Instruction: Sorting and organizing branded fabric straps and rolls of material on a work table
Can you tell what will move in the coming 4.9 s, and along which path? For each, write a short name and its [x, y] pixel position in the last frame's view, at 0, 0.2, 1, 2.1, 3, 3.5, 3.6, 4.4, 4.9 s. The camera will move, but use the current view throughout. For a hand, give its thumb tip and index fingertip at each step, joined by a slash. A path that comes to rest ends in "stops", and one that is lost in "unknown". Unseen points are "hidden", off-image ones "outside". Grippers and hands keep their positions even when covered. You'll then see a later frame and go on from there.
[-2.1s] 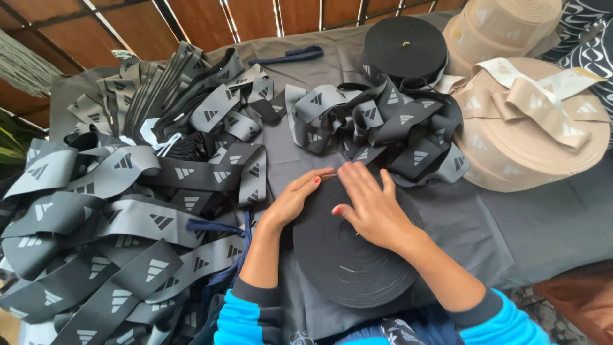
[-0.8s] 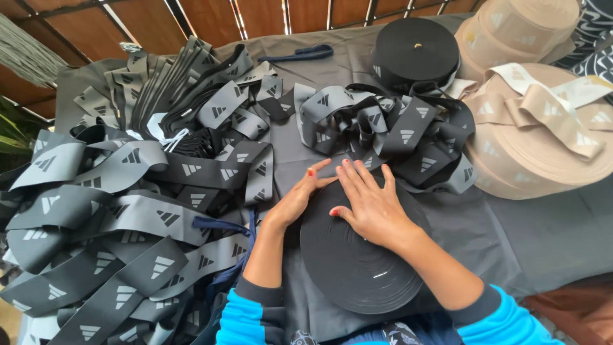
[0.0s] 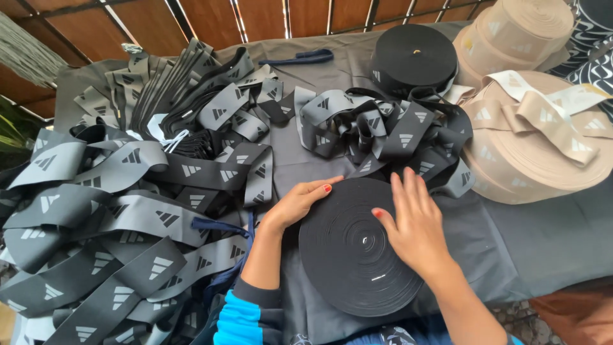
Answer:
large black strap roll: [366, 243] [365, 242] [356, 252] [357, 254] [363, 250] stops
right hand: [376, 214]/[396, 175] [377, 227]/[395, 195] [384, 163]/[388, 145] [370, 235]/[385, 197] [360, 227]/[349, 195] [364, 150]/[360, 140] [361, 134]/[362, 134] [438, 99]/[435, 101] [387, 115]/[409, 97]

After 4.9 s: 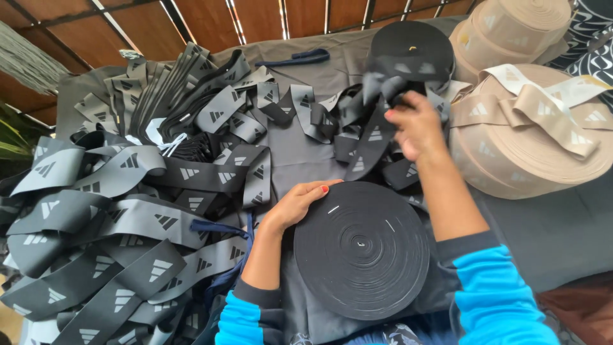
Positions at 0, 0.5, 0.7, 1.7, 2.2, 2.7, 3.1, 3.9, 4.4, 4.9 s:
tangled black and grey logo strap: [381, 125] [377, 132] [376, 131] [378, 119] [382, 112] [384, 124] [375, 123] [377, 127] [379, 131] [391, 132]
right hand: [384, 113]/[407, 94] [381, 103]/[383, 93] [375, 109]/[381, 125] [411, 37]/[418, 45] [428, 24]/[425, 27] [408, 34]/[405, 47] [412, 108]/[420, 116] unknown

